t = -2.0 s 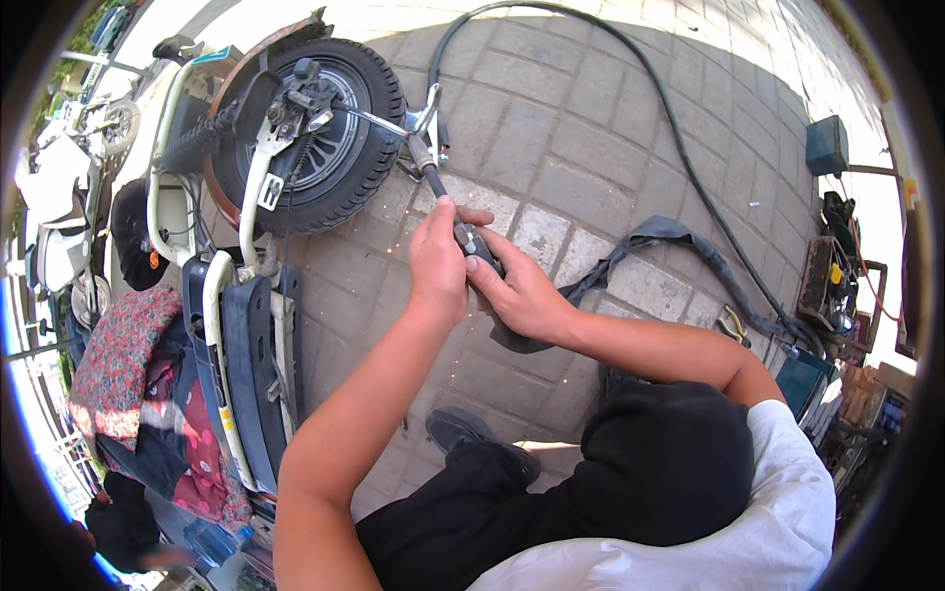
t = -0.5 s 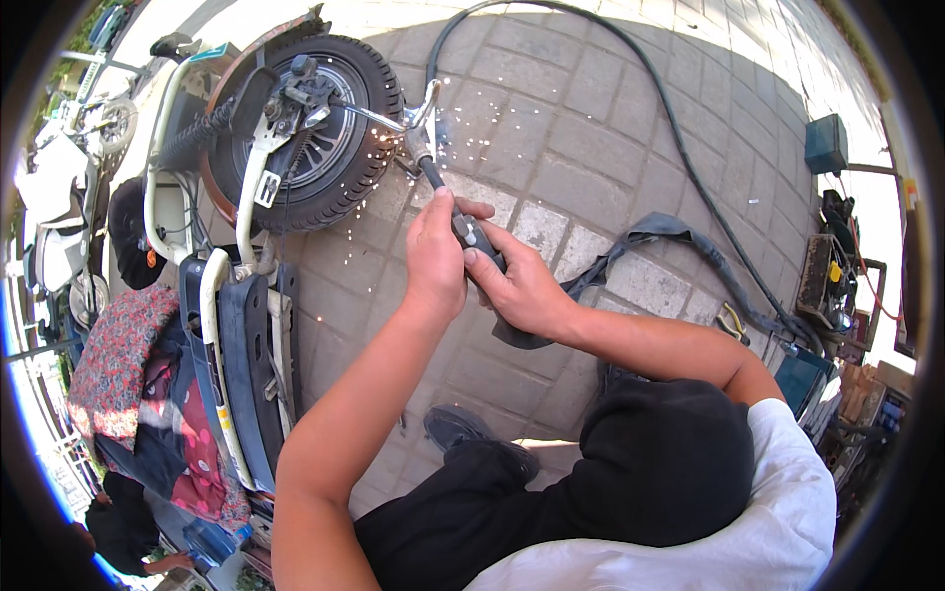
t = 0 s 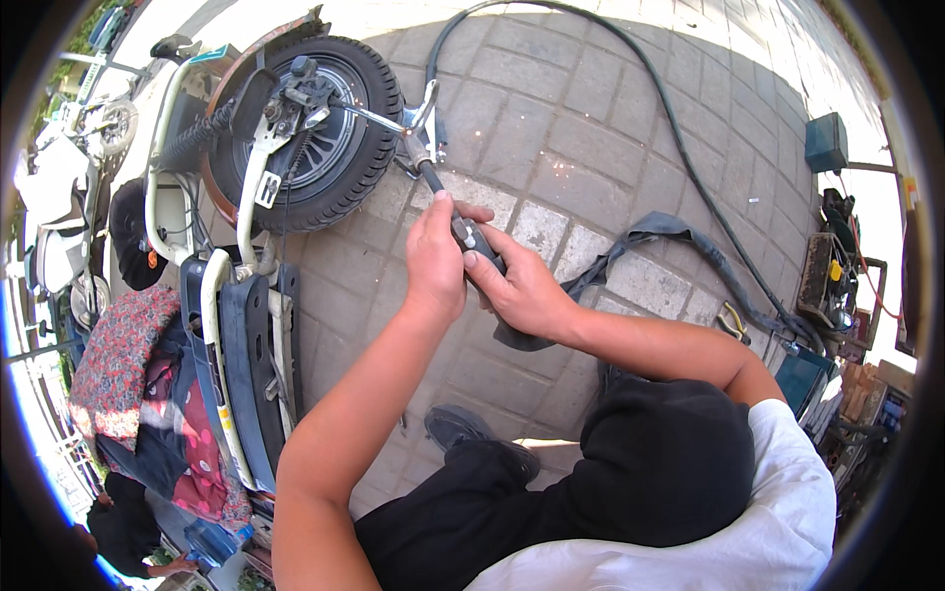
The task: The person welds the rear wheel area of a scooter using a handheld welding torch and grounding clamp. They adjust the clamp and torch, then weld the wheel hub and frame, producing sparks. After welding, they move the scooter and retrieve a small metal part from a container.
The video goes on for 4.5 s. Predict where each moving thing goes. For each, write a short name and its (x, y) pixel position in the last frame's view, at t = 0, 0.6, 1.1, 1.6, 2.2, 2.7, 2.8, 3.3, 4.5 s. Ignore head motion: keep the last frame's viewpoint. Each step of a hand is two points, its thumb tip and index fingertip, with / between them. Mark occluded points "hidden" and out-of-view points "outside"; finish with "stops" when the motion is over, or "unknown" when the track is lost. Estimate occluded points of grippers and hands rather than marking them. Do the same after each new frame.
black welding torch: (468, 235) (467, 230) (468, 233) (467, 230) (466, 229) (526, 223) (561, 181) outside outside
left hand: (436, 193)/(475, 210) (437, 190)/(473, 205) (438, 194)/(478, 209) (438, 190)/(473, 207) (436, 189)/(470, 205) (465, 234)/(492, 231) (481, 251)/(508, 256) (500, 530)/(511, 506) (710, 5)/(656, 53)
right hand: (466, 259)/(463, 232) (465, 254)/(460, 229) (465, 257)/(463, 229) (465, 253)/(462, 227) (464, 255)/(460, 237) (524, 231)/(515, 218) (564, 186)/(551, 182) outside outside

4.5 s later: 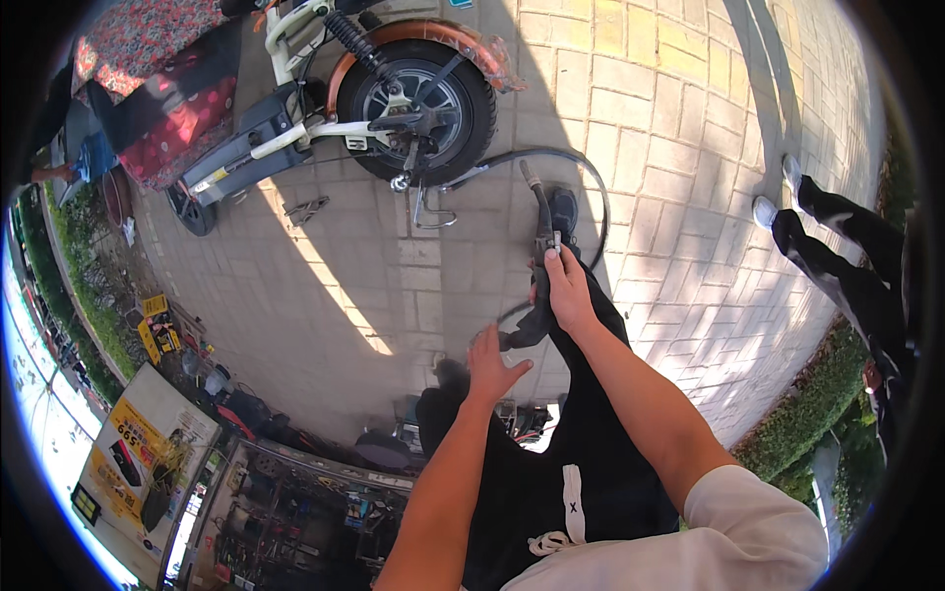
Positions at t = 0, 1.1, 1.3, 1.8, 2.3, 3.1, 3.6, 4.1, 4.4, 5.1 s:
black welding torch: (545, 244) (500, 203) (497, 200) (484, 208) (483, 209) (487, 209) (483, 214) (483, 213) (489, 202) (482, 211)
left hand: (525, 362)/(497, 330) (594, 230)/(577, 231) (588, 223)/(577, 230) (573, 224)/(568, 230) stops
right hand: (548, 248)/(538, 245) (490, 204)/(499, 210) (486, 195)/(492, 206) (472, 203)/(481, 210) (472, 206)/(480, 211) (476, 204)/(483, 210) (471, 211)/(480, 215) (470, 211)/(480, 215) (477, 197)/(484, 205) (469, 207)/(477, 212)

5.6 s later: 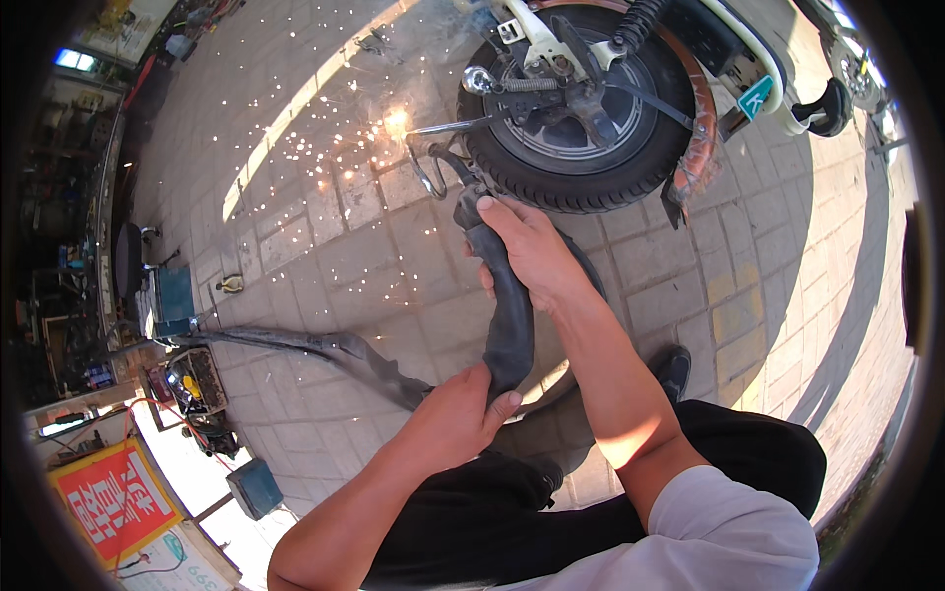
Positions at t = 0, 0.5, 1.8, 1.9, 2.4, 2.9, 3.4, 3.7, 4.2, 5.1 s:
left hand: (519, 396)/(489, 393) (518, 400)/(486, 395) (517, 399)/(486, 395) (518, 399)/(485, 395) (521, 394)/(488, 387) (508, 315)/(457, 257) (512, 312)/(464, 255) stops

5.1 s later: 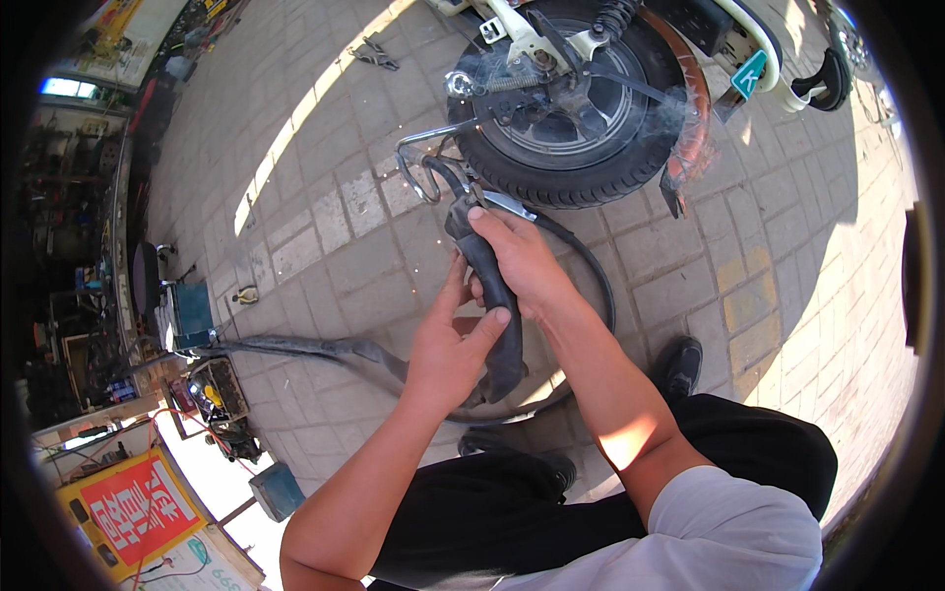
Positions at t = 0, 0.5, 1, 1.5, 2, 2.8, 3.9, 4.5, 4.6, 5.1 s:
right hand: (475, 208)/(463, 237) (472, 207)/(460, 229) (473, 205)/(462, 229) (477, 207)/(463, 235) (477, 208)/(466, 232) (478, 208)/(464, 233) (481, 208)/(467, 233) (492, 209)/(472, 236) stops

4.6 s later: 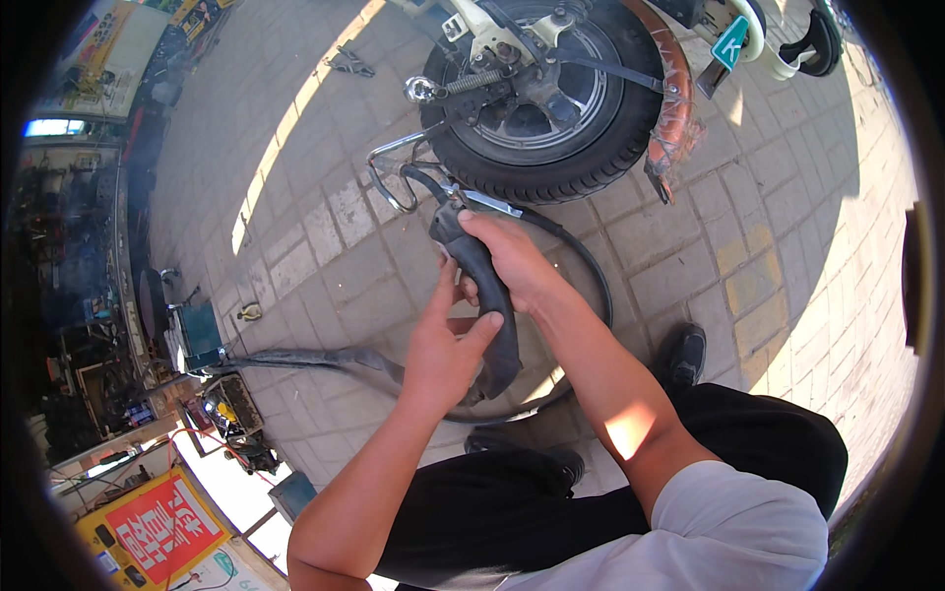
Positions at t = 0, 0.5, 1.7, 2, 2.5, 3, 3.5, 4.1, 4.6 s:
black welding torch: (456, 241) (461, 237) (474, 242) (461, 249) (409, 296) (297, 359) (291, 381) (347, 403) (271, 558)
metal grounding clamp with cable: (492, 202) (492, 202) (492, 202) (492, 202) (492, 202) (492, 202) (481, 207) (462, 195) hidden
left hand: (497, 320)/(445, 259) (501, 320)/(455, 259) (509, 328)/(460, 266) (509, 331)/(454, 269) (473, 340)/(450, 311) (355, 385)/(358, 361) (336, 399)/(339, 378) (392, 413)/(392, 412) outside/(301, 586)
right hand: (466, 212)/(449, 241) (471, 208)/(452, 241) (480, 221)/(458, 250) (467, 220)/(452, 245) (408, 281)/(401, 265) (529, 257)/(556, 223) (530, 256)/(558, 197) (682, 227)/(688, 210) (837, 57)/(840, 84)

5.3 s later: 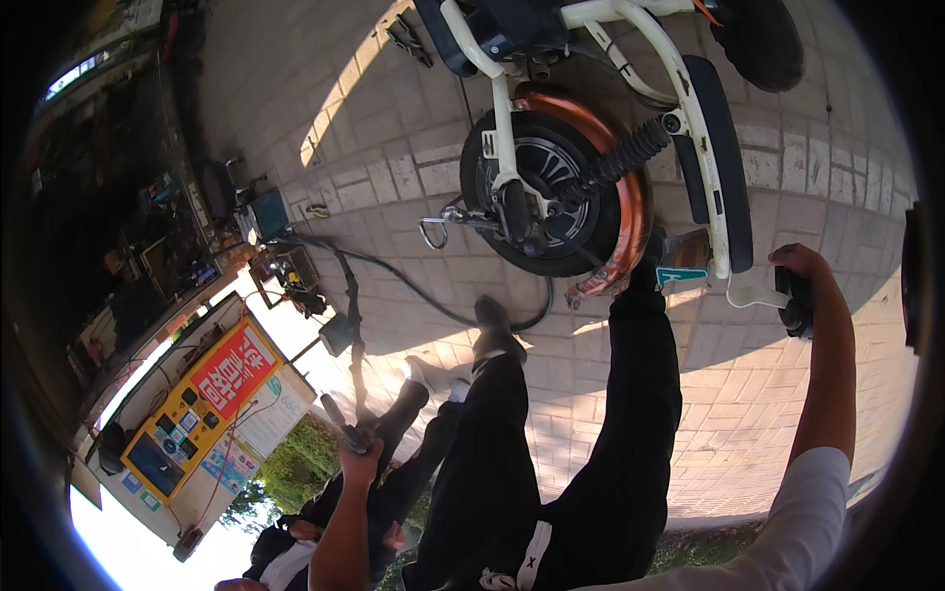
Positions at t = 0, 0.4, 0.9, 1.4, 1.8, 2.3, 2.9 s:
black welding torch: (353, 437) (339, 456) (348, 451) (364, 469) (345, 512) (337, 510) (330, 500)
white electric scooter with orange fender: (569, 81) (549, 72) (548, 62) (548, 52) (559, 42) (623, 21) (297, 165)
left hand: (378, 444)/(369, 439) (366, 458)/(356, 454) (375, 454)/(365, 449) (396, 470)/(387, 465) (379, 507)/(365, 503) (374, 511)/(363, 505) (362, 503)/(358, 501)
right hand: (771, 259)/(775, 261) (780, 270)/(782, 269) (787, 286)/(790, 283) (770, 307)/(774, 307) (759, 298)/(764, 297) (772, 353)/(776, 353) (667, 503)/(696, 464)

